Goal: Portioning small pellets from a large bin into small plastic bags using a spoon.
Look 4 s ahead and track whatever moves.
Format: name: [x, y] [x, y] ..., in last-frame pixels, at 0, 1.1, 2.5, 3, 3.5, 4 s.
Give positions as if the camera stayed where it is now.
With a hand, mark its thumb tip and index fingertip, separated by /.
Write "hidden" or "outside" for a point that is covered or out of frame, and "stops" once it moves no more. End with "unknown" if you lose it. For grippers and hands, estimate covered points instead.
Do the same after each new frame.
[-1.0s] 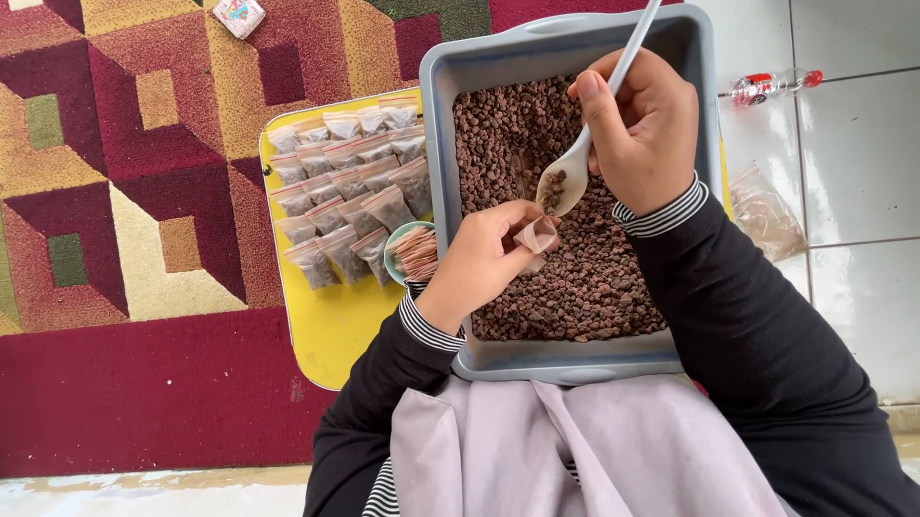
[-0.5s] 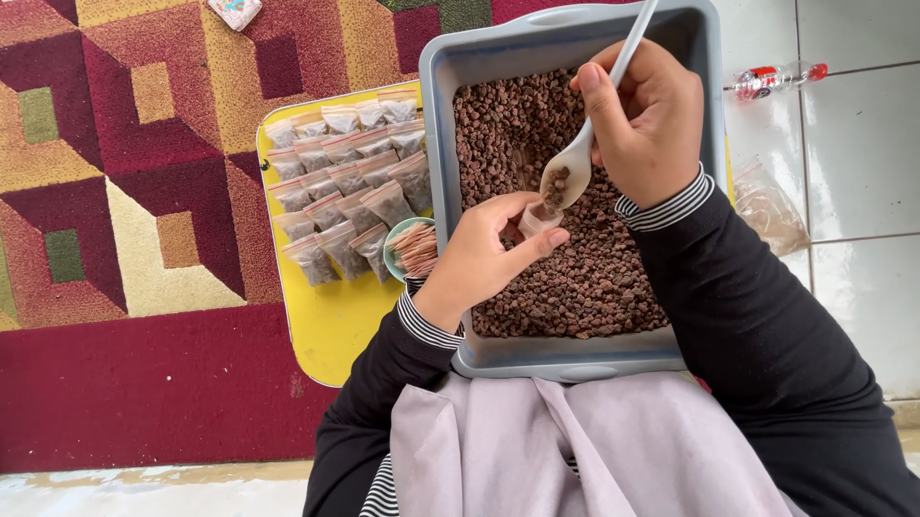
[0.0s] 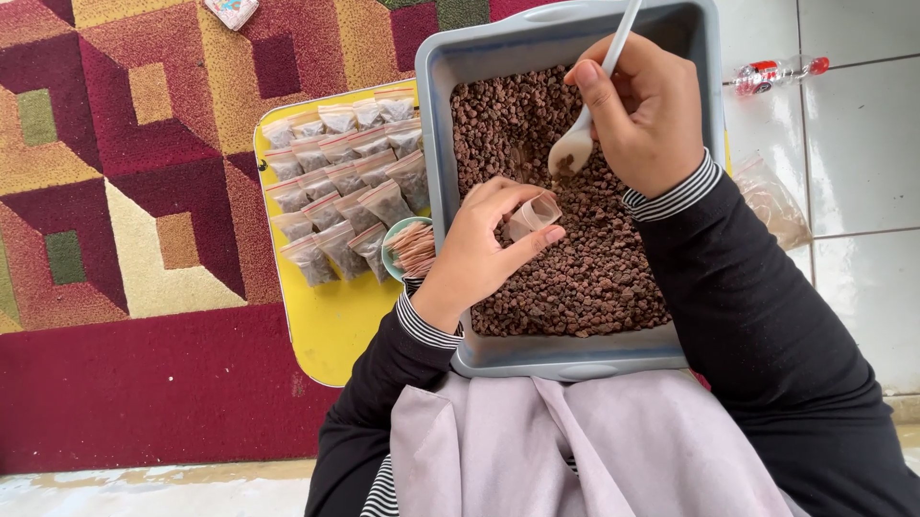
white plastic spoon: [594, 98] [537, 154] [510, 151] [539, 152] [595, 125] [544, 161]
small clear zip bag: [533, 218] [533, 221] [523, 220] [542, 239] [545, 242] [537, 237]
left hand: [559, 236]/[549, 201] [558, 242]/[551, 208] [553, 234]/[545, 202] [551, 252]/[549, 214] [556, 253]/[546, 220] [547, 224]/[548, 206]
right hand: [577, 68]/[575, 77] [531, 145]/[537, 164] [504, 170]/[515, 165] [524, 137]/[535, 138] [604, 68]/[599, 72] [527, 163]/[513, 162]

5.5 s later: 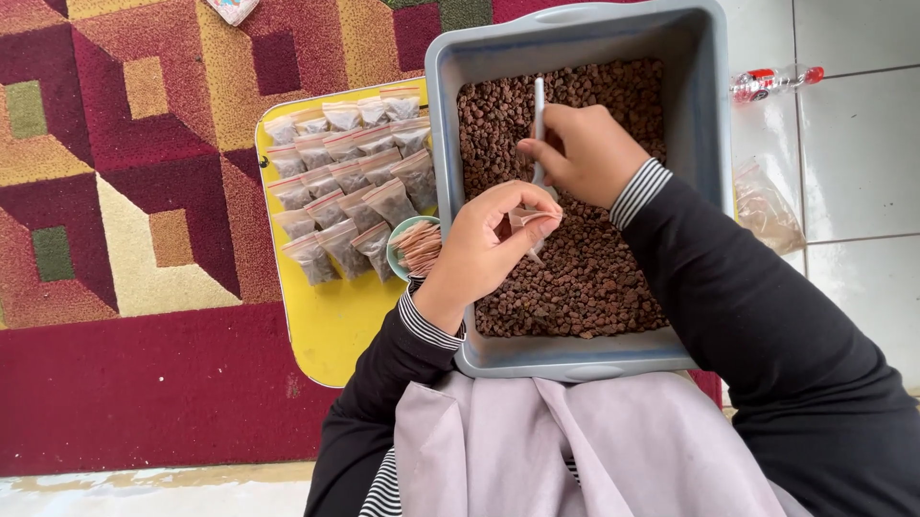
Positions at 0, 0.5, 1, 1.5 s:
white plastic spoon: [539, 155] [516, 165] [539, 167] [528, 155]
small clear zip bag: [532, 230] [539, 214] [537, 228] [549, 215]
left hand: [556, 219]/[563, 213] [561, 236]/[560, 192] [558, 237]/[557, 228] [560, 235]/[565, 188]
right hand: [528, 145]/[539, 147] [526, 208]/[535, 195] [528, 165]/[543, 177] [518, 169]/[534, 169]

